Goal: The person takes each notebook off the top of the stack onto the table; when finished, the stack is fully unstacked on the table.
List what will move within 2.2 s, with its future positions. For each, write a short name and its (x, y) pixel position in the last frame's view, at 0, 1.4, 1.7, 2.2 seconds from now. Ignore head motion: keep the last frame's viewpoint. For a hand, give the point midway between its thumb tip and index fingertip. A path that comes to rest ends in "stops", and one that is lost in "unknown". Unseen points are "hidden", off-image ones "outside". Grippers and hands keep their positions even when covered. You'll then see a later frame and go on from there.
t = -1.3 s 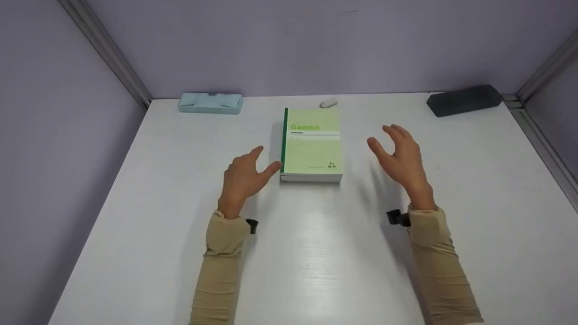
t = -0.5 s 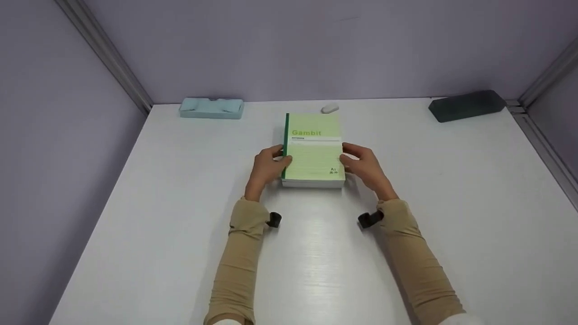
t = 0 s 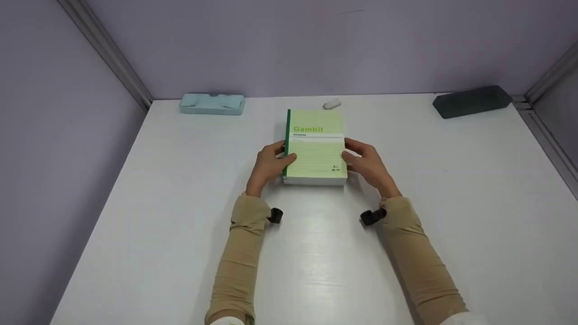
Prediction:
green Gambit notebook: (315, 143) (295, 155) stops
left hand: (294, 147) (274, 155) (272, 144) (272, 140)

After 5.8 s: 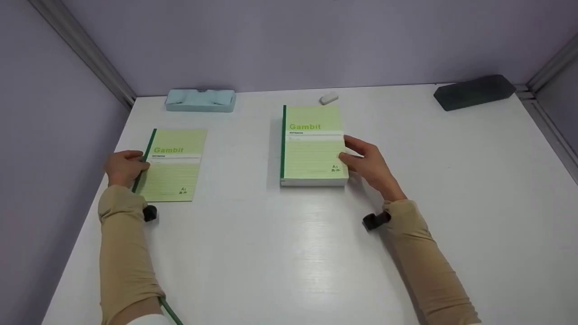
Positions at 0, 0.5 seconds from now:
left hand: (148, 158) (144, 134)

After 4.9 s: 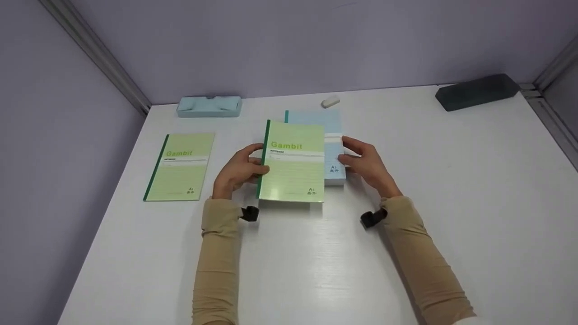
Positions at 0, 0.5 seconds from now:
green Gambit notebook: (293, 160) (281, 152)
left hand: (270, 155) (255, 145)

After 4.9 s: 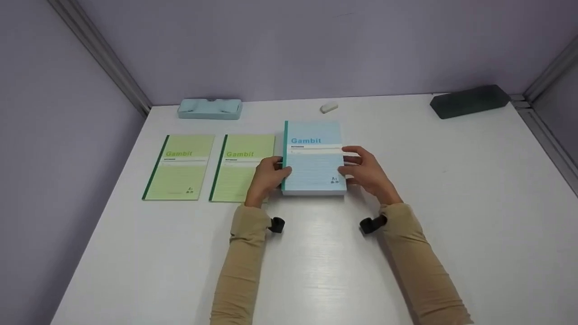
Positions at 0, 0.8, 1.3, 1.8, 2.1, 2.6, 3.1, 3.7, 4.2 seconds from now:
blue Gambit notebook: (314, 154) (314, 154) (314, 151) (313, 151) (317, 152) (326, 154) (331, 156) (347, 146) (396, 129)
right hand: (340, 158) (338, 157) (338, 153) (336, 149) (338, 150) (347, 151) (353, 145) (371, 134) (422, 119)

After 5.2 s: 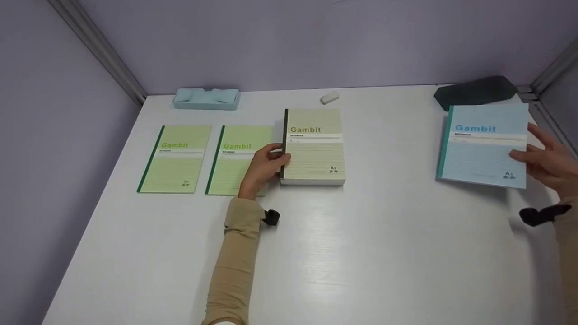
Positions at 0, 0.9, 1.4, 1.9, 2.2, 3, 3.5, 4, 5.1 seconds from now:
blue Gambit notebook: (485, 144) hidden hidden (472, 160) stops

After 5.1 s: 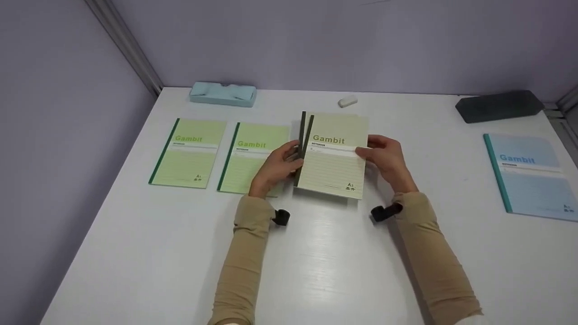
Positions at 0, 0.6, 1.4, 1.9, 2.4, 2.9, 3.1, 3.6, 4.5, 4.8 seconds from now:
beige Gambit notebook: (334, 155) (341, 150) (384, 137) (430, 144) (450, 156) (459, 172) (460, 175) (463, 175) (456, 177) (456, 177)
right hand: (359, 143) (371, 130) (416, 115) (463, 121) (488, 136) (491, 153) (487, 157) (484, 159) (473, 150) (424, 143)

